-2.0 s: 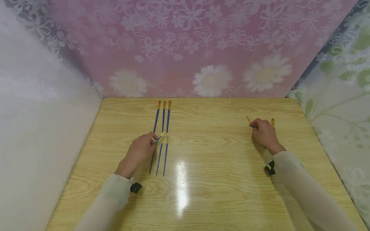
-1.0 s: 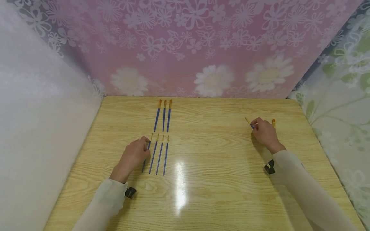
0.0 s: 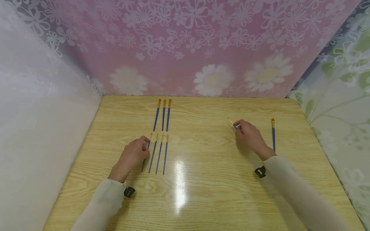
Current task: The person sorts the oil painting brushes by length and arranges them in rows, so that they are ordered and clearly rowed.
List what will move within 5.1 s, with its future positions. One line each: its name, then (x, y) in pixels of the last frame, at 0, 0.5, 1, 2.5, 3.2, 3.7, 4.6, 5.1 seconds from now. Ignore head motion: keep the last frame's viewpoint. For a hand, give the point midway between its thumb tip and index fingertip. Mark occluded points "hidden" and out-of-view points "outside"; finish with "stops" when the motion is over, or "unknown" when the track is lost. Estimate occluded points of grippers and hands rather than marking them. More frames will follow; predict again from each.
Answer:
thin blue paintbrush: (241, 133) (223, 142) (205, 152) (172, 156) stops
right hand: (239, 127) (222, 136) (205, 146) (174, 150) (174, 150) (189, 139) (248, 121) (267, 120)

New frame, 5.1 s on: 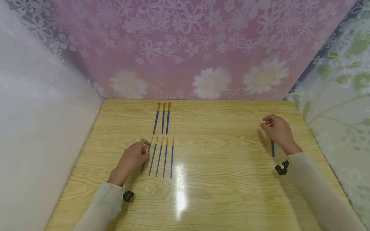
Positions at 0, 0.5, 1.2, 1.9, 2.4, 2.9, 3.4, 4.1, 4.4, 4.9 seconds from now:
wide-tipped blue paintbrush: (272, 139) (272, 138) (275, 133) (273, 133) (271, 132) (252, 130) (230, 130) (209, 126) (200, 124) (189, 123)
right hand: (265, 122) (273, 126) (272, 129) (274, 132) (273, 130) (252, 127) (231, 126) (210, 123) (202, 123) (191, 121)

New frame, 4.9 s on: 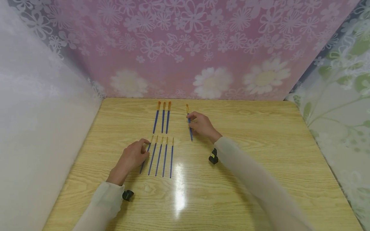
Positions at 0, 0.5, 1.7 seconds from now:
wide-tipped blue paintbrush: (190, 123) (181, 118) (174, 117)
right hand: (192, 121) (183, 116) (176, 116)

